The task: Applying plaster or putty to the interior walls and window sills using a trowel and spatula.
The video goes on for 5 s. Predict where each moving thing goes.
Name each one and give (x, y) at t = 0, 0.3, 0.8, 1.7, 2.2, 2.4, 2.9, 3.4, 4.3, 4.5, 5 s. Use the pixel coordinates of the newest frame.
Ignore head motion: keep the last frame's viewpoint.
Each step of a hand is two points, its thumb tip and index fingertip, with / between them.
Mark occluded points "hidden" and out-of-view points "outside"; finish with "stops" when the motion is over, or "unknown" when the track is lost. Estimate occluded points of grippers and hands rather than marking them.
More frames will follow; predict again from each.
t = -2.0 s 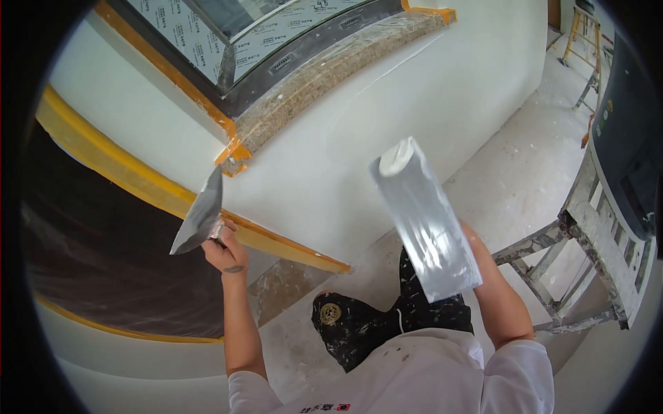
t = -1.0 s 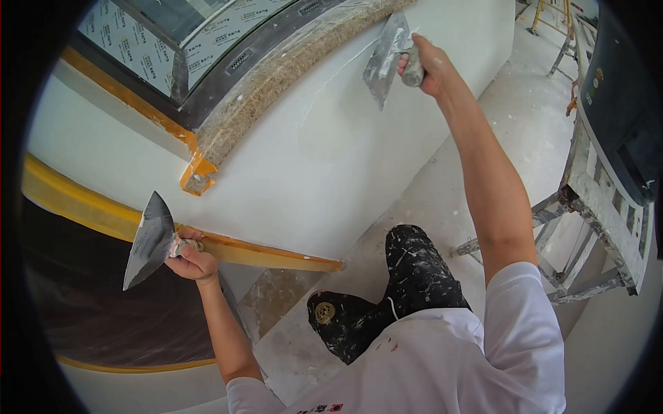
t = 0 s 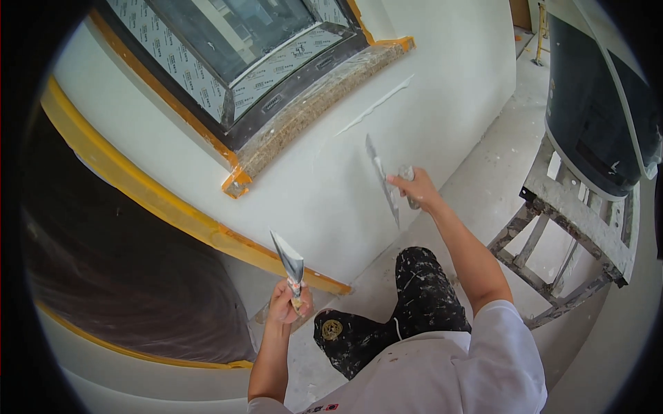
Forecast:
rectangular steel trowel: (384, 180) (431, 90) (422, 85) (316, 210) (382, 262) (379, 254) (408, 270) (424, 245) (395, 305) (394, 309) (387, 304)
triangular putty knife: (291, 265) (286, 288) (301, 316) (305, 295) (333, 252) (337, 249) (333, 271) (379, 282) (340, 259) (336, 254) (322, 264)
left hand: (285, 289)/(303, 283) (285, 314)/(301, 309) (302, 335)/(316, 331) (300, 313)/(313, 312) (320, 276)/(331, 282) (330, 271)/(325, 266) (330, 294)/(331, 289) (361, 302)/(366, 308) (330, 279)/(329, 260) (327, 278)/(325, 263) (308, 269)/(305, 254)
right hand: (389, 178)/(400, 185) (434, 90)/(441, 96) (426, 86)/(432, 90) (329, 214)/(332, 213) (375, 251)/(376, 247) (376, 246)/(365, 253) (404, 265)/(398, 278) (427, 234)/(419, 240) (405, 278)/(400, 284) (402, 282)/(397, 287) (402, 283)/(393, 288)

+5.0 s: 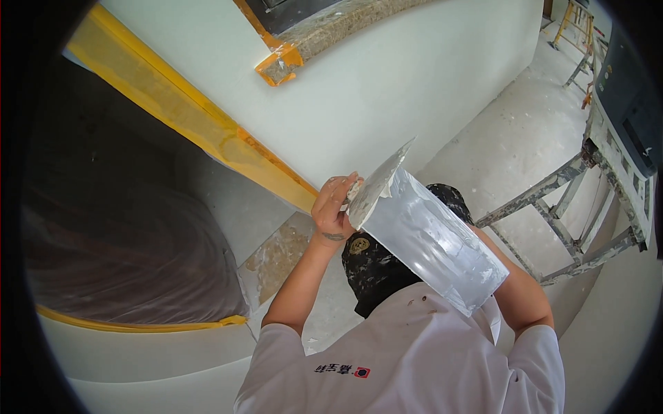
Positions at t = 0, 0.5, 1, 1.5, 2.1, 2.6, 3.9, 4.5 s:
rectangular steel trowel: (433, 242) (439, 157) (430, 54) (290, 133) (394, 187) (471, 43) (384, 202) (398, 172)
triangular putty knife: (375, 187) (365, 194) (362, 222) (349, 236) (322, 217) (354, 205) (371, 219) (311, 166)
left hand: (353, 194)/(353, 173) (356, 222)/(353, 214) (356, 246)/(353, 238) (354, 250)/(355, 250) (321, 245)/(341, 242) (348, 232)/(365, 229) (352, 240)/(363, 247) (316, 206)/(319, 200)
right hand: (452, 219)/(439, 224) (458, 128)/(438, 145) (462, 32)/(447, 44) (309, 115)/(306, 132) (404, 186)/(415, 184) (473, 43)/(477, 52) (395, 182)/(396, 178) (411, 215)/(426, 196)

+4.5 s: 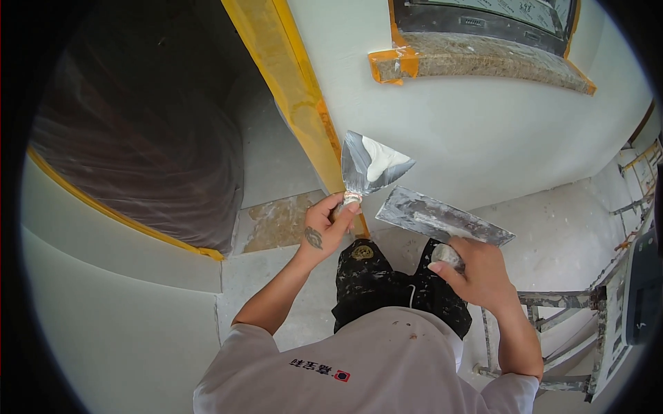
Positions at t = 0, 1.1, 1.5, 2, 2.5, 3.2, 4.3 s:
rectangular steel trowel: (443, 220) (505, 101) (509, 154) (459, 206) (437, 197) (411, 118) (492, 138)
triangular putty knife: (369, 168) (365, 208) (384, 218) (369, 191) (361, 182) (347, 208) (362, 227)
left hand: (354, 206)/(359, 201) (351, 239)/(363, 239) (358, 239)/(371, 245) (351, 226)/(361, 228) (353, 215)/(350, 205) (340, 242)/(347, 237) (343, 252)/(353, 255)
right hand: (433, 265)/(453, 254) (511, 125)/(522, 121) (547, 167)/(529, 179) (489, 204)/(481, 222) (432, 238)/(453, 217) (394, 160)/(426, 143) (520, 154)/(521, 155)

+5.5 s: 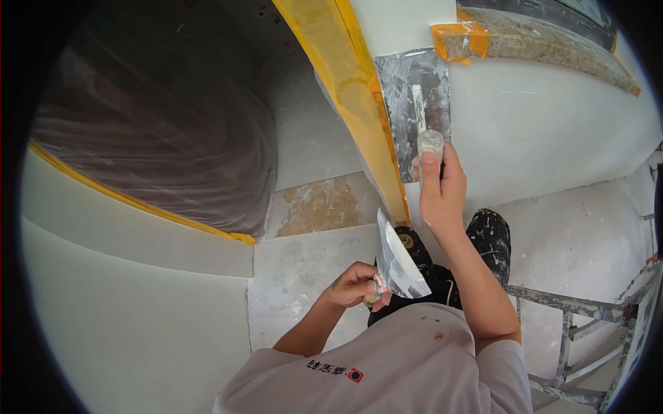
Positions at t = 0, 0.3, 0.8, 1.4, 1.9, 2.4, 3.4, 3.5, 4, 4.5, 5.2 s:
rectangular steel trowel: (416, 114) (421, 134) (479, 105) (599, 134) (513, 271) (525, 236) (515, 175) (520, 193) outside hidden hidden
triangular putty knife: (396, 263) (388, 254) (386, 251) (395, 241) (465, 236) (486, 205) (467, 243) (459, 242) hidden hidden hidden
left hand: (371, 283)/(385, 291) (364, 278)/(379, 285) (365, 274)/(382, 281) (374, 262)/(384, 271) (439, 251)/(444, 262) (452, 206)/(463, 194) (460, 267)/(456, 264) (443, 273)/(437, 273) unknown
right hand: (424, 152)/(424, 143) (424, 171)/(428, 162) (475, 142)/(492, 123) (603, 156)/(609, 154) (520, 269)/(518, 276) (546, 219)/(535, 209) (518, 184)/(521, 198) (524, 201)/(527, 216) outside unknown

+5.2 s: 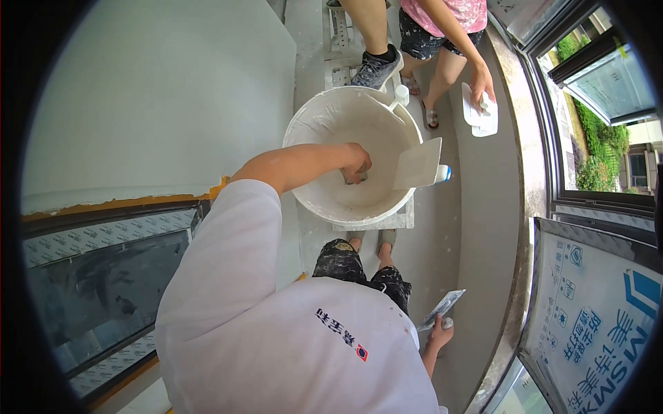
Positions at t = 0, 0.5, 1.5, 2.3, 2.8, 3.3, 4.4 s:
rectangular steel trowel: (441, 310) (436, 299) (302, 190) (343, 215) (351, 248) (331, 286) (280, 174)
triangular putty knife: (357, 177) (356, 183) (291, 187) (312, 211) (319, 241) (359, 311) (335, 307)
left hand: (359, 178)/(356, 169) (340, 162)/(330, 158) (254, 181)/(244, 178) (275, 226)/(286, 231) (329, 263)/(333, 269) (370, 326)/(368, 329) (345, 313)/(343, 311)
right hand: (439, 315)/(439, 322) (434, 306)/(437, 313) (294, 176)/(277, 179) (331, 172)/(318, 175) (331, 237)/(336, 248) (320, 284)/(328, 292) (276, 174)/(273, 174)

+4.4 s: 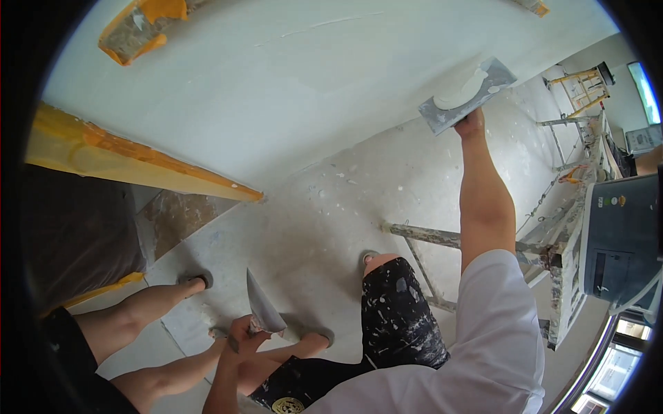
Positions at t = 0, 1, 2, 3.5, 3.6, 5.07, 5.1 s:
rectangular steel trowel: (467, 96) (354, 93) (375, 169) (345, 221) (342, 195) (252, 125) (246, 116)
triangular putty knife: (262, 307) (199, 269) (248, 255) (245, 258) (228, 260) (208, 249) (209, 246)
left hand: (269, 334)/(267, 327) (214, 284)/(215, 289) (237, 278)/(247, 278) (227, 274)/(226, 263) (219, 282)/(215, 273) (211, 275)/(206, 272) (213, 274)/(208, 271)
right hand: (472, 89)/(458, 84) (357, 94)/(360, 110) (372, 169)/(352, 152) (328, 244)/(319, 229) (331, 223)/(325, 207) (272, 169)/(266, 137) (269, 159)/(261, 126)

